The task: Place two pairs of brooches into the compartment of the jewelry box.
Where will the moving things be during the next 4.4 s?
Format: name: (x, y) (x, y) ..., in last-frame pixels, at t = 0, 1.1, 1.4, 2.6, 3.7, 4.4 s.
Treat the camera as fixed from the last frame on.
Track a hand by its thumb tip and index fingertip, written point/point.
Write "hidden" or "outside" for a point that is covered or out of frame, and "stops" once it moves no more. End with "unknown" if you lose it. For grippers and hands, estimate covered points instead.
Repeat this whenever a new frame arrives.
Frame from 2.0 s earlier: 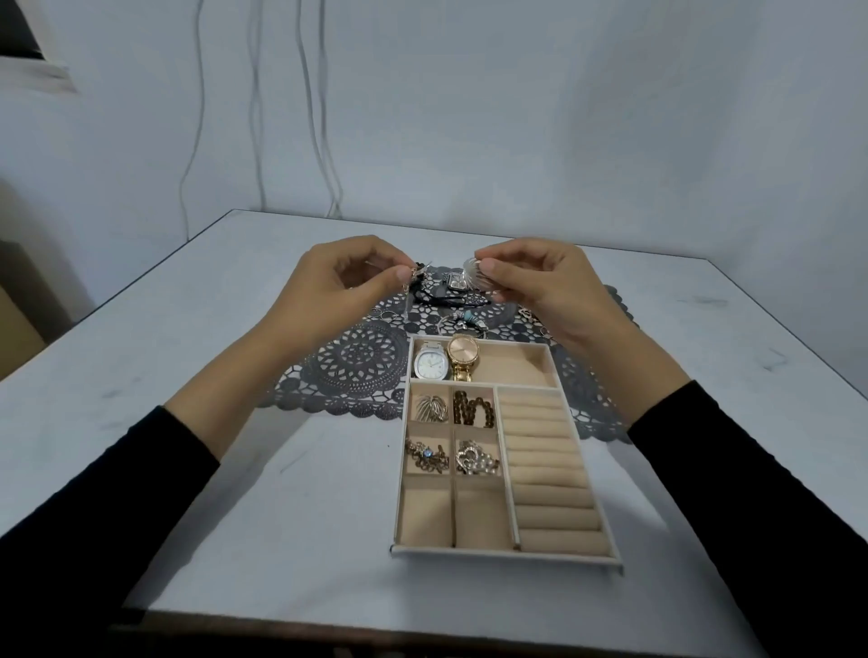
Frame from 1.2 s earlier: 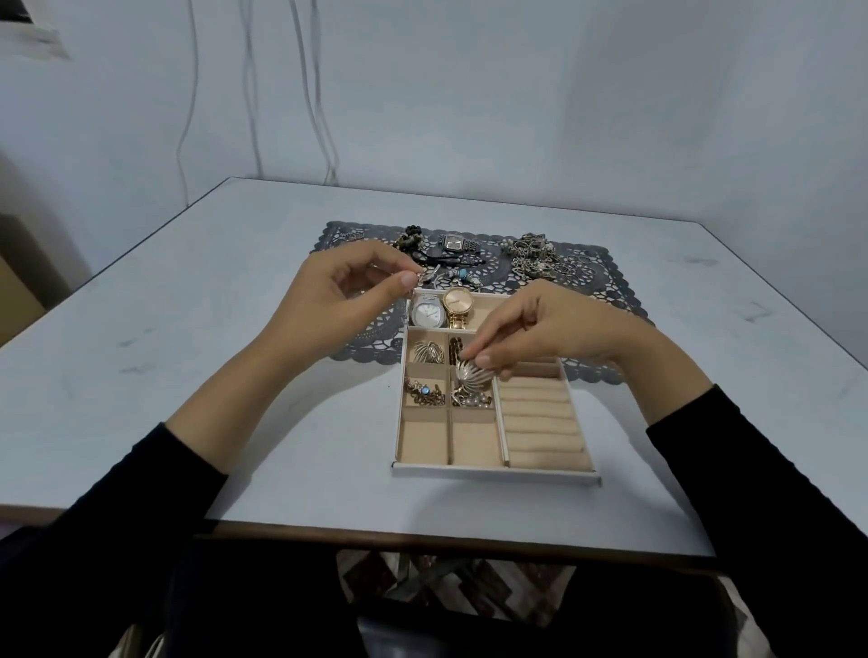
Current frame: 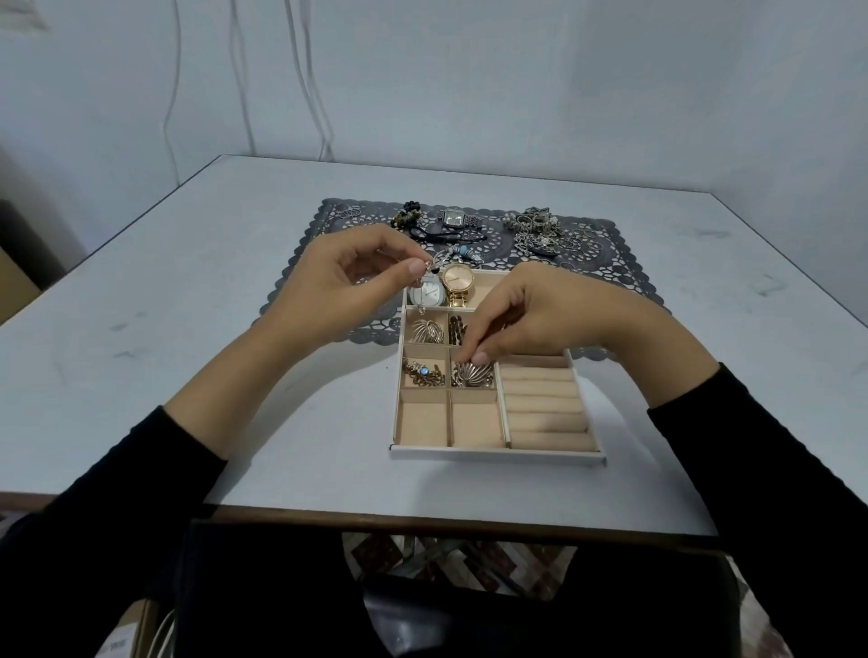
silver brooch with black stone: (429, 270) (434, 280) (442, 296) (431, 362) (424, 361) (424, 365)
left hand: (421, 265)/(428, 258) (426, 273)/(434, 267) (434, 290)/(441, 287) (425, 360)/(436, 356) (427, 343)/(430, 337) (397, 239)/(403, 220)
right hand: (472, 359)/(455, 350) (568, 285)/(562, 258) (564, 323)/(565, 305) (564, 323)/(564, 305) (564, 322)/(563, 300) (564, 235)/(563, 216)

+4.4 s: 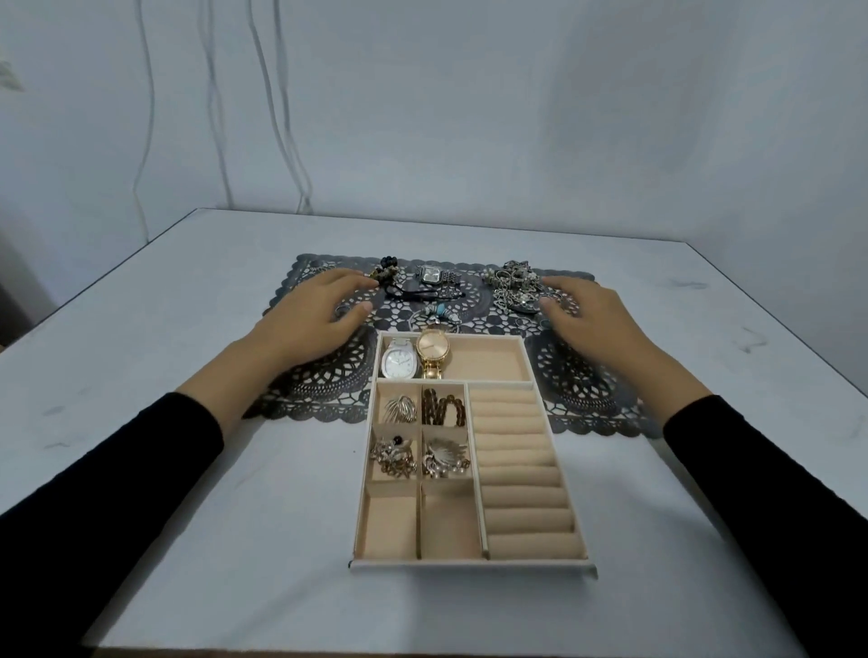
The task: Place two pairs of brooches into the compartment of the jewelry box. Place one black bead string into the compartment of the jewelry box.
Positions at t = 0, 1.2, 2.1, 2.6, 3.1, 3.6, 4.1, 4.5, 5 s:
black bead bracelet: (385, 269) (385, 269) (399, 282) (408, 271) (419, 268) (431, 272) (433, 271) (434, 264) (454, 242)
small dangling earring: hidden hidden hidden hidden hidden (391, 289) (397, 294) (396, 275) (394, 255)
left hand: (369, 303)/(377, 281) (376, 282)/(379, 266) (388, 282)/(392, 270) (391, 279)/(395, 274) (398, 286)/(397, 282) (387, 279)/(394, 275) (397, 290)/(396, 289) (392, 266)/(393, 262) (389, 247)/(390, 236)
right hand: (542, 297)/(541, 276) (510, 280)/(491, 276) (408, 287)/(402, 279) (416, 251)/(415, 250) (434, 252)/(432, 249) (444, 253)/(442, 250) (442, 253)/(440, 249) (440, 244)/(436, 237) (460, 216)/(455, 206)

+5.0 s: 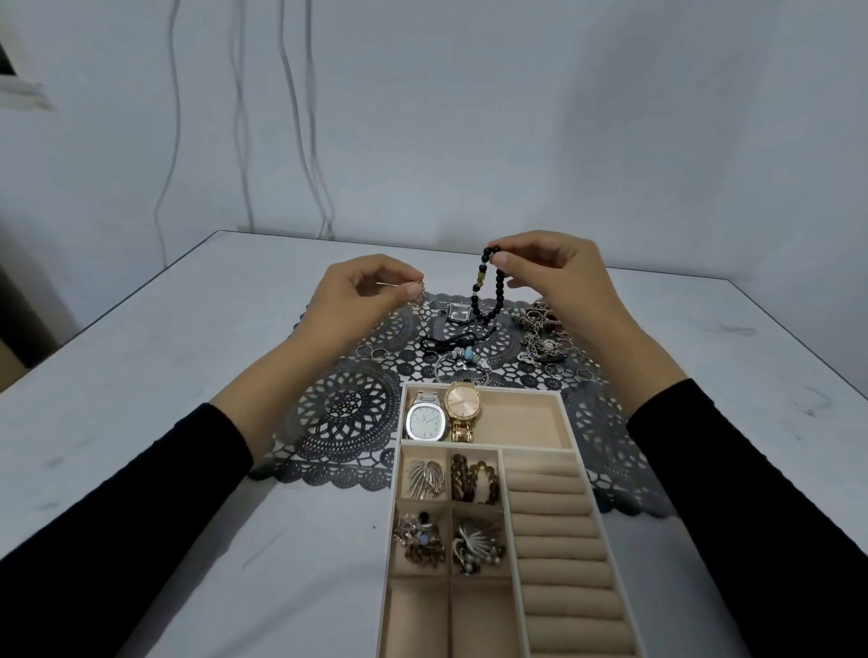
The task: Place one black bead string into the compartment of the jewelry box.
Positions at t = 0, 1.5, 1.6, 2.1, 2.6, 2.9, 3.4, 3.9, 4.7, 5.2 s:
black bead bracelet: (488, 285) (496, 607) (495, 612) (484, 586) (483, 584) (484, 604) (485, 630) (485, 620) (481, 609) (481, 609)
small dangling earring: (423, 297) (426, 479) (426, 482) (429, 482) (428, 481) (429, 480) (432, 481) (435, 484) (439, 509) (432, 595)
left hand: (418, 289)/(419, 278) (421, 482)/(425, 465) (420, 483)/(426, 468) (419, 484)/(423, 467) (418, 488)/(422, 471) (421, 489)/(424, 468) (421, 495)/(425, 468) (425, 501)/(426, 469) (434, 526)/(442, 494) (429, 614)/(446, 575)
right hand: (496, 259)/(492, 248) (507, 599)/(482, 566) (510, 605)/(482, 573) (490, 584)/(462, 545) (508, 593)/(484, 546) (517, 628)/(490, 587) outside/(477, 622) outside/(492, 631) (628, 455)/(613, 422) (604, 483)/(607, 475)

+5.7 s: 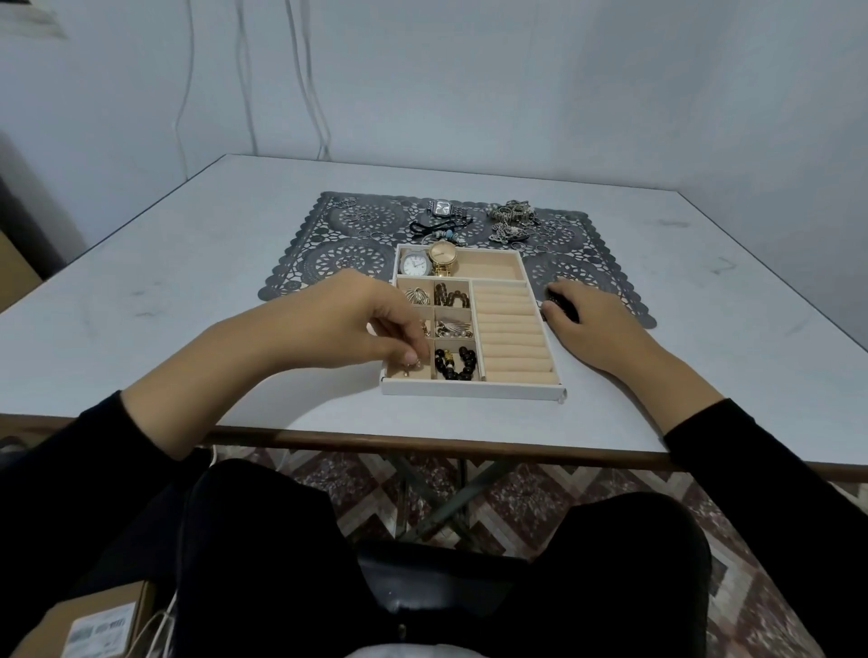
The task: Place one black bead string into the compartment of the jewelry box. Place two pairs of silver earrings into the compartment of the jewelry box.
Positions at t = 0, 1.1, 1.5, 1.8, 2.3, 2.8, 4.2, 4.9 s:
left hand: (419, 360)/(434, 356) (396, 216)/(408, 214) (418, 228)/(431, 219) (433, 229)/(446, 224) (422, 225)/(437, 215) (412, 217)/(420, 210) (485, 231)/(493, 227) (485, 235)/(490, 234)
right hand: (546, 302)/(546, 297) (552, 233)/(545, 232) (516, 241)/(513, 232) (518, 239)/(512, 235) (481, 234)/(468, 227) (485, 223)/(470, 219) (515, 232)/(508, 227) (519, 222)/(513, 219)

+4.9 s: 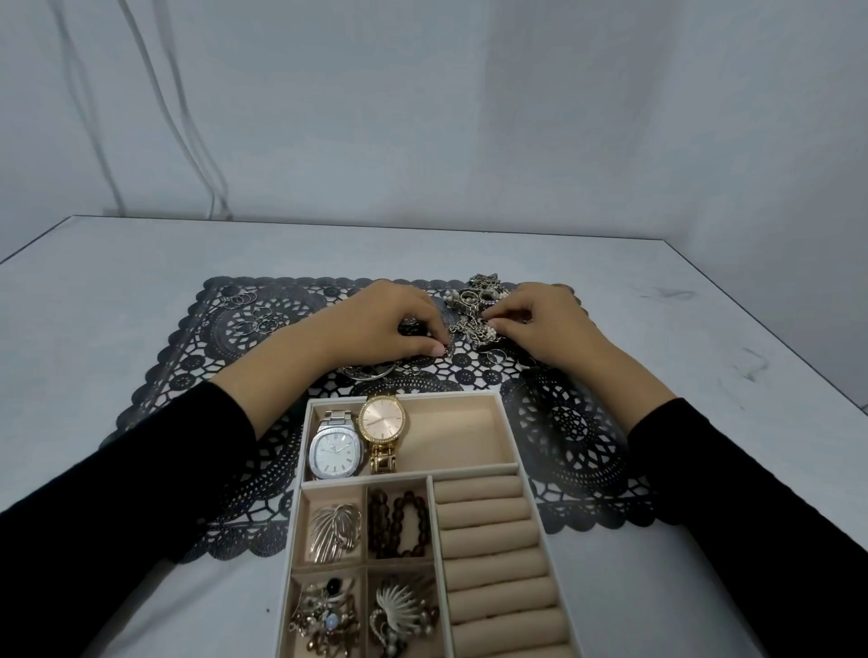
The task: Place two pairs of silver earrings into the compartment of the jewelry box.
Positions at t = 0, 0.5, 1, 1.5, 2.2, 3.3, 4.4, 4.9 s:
silver heart-shaped earring: (446, 351) (436, 342) (411, 322) (363, 347) (321, 553) outside stops
silver heart-shaped earring: (484, 330) (486, 334) (493, 312) (484, 319) (415, 480) (423, 480) (315, 597) (333, 614)
left hand: (446, 348)/(452, 343) (435, 334)/(443, 328) (401, 317)/(407, 308) (357, 342)/(354, 329) (302, 560)/(306, 539) outside (258, 433)/(248, 380) (259, 434)/(246, 381)
right hand: (490, 317)/(482, 311) (491, 327)/(490, 318) (502, 306)/(504, 302) (496, 317)/(496, 304) (435, 497)/(421, 475) (443, 494)/(428, 473) (330, 618)/(312, 585) (315, 628)/(292, 621)

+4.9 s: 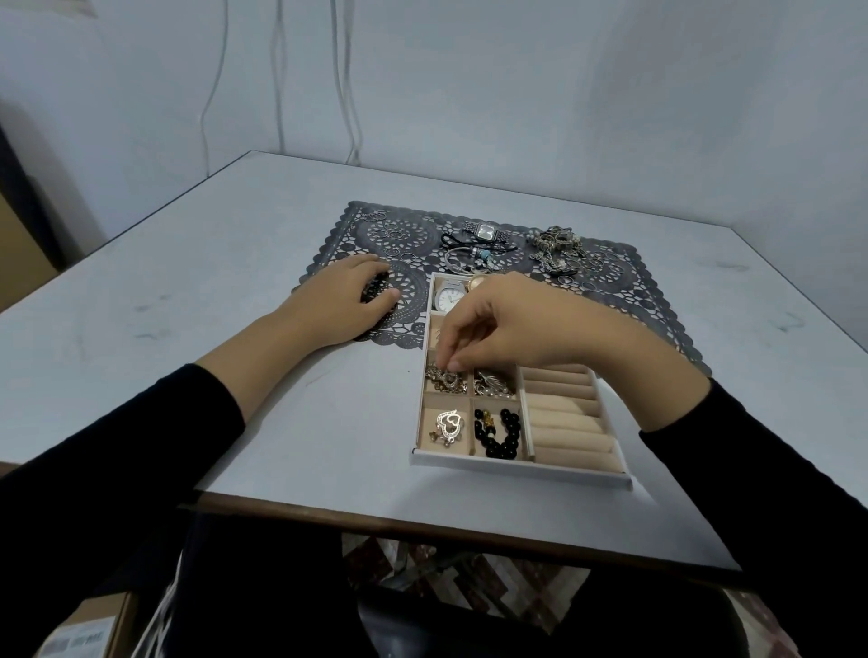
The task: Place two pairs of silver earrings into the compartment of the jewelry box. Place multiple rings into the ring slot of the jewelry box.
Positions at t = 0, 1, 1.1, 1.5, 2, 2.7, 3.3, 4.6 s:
thin metal ring: hidden hidden hidden hidden hidden (565, 278) (565, 282) (567, 334)
thin metal ring: hidden hidden hidden hidden hidden (417, 256) (419, 258) (529, 303)
left hand: (400, 287)/(389, 258) (419, 251)/(424, 231) (423, 249)/(429, 228) (437, 256)/(444, 236) (410, 249)/(414, 229) (414, 254)/(421, 247) (415, 259)/(419, 249) (530, 295)/(529, 289)
right hand: (447, 366)/(434, 361) (577, 264)/(576, 243) (574, 268)/(573, 246) (573, 274)/(571, 263) (576, 281)/(568, 277) (570, 278)/(567, 270) (567, 281)/(570, 274) (570, 329)/(563, 320)

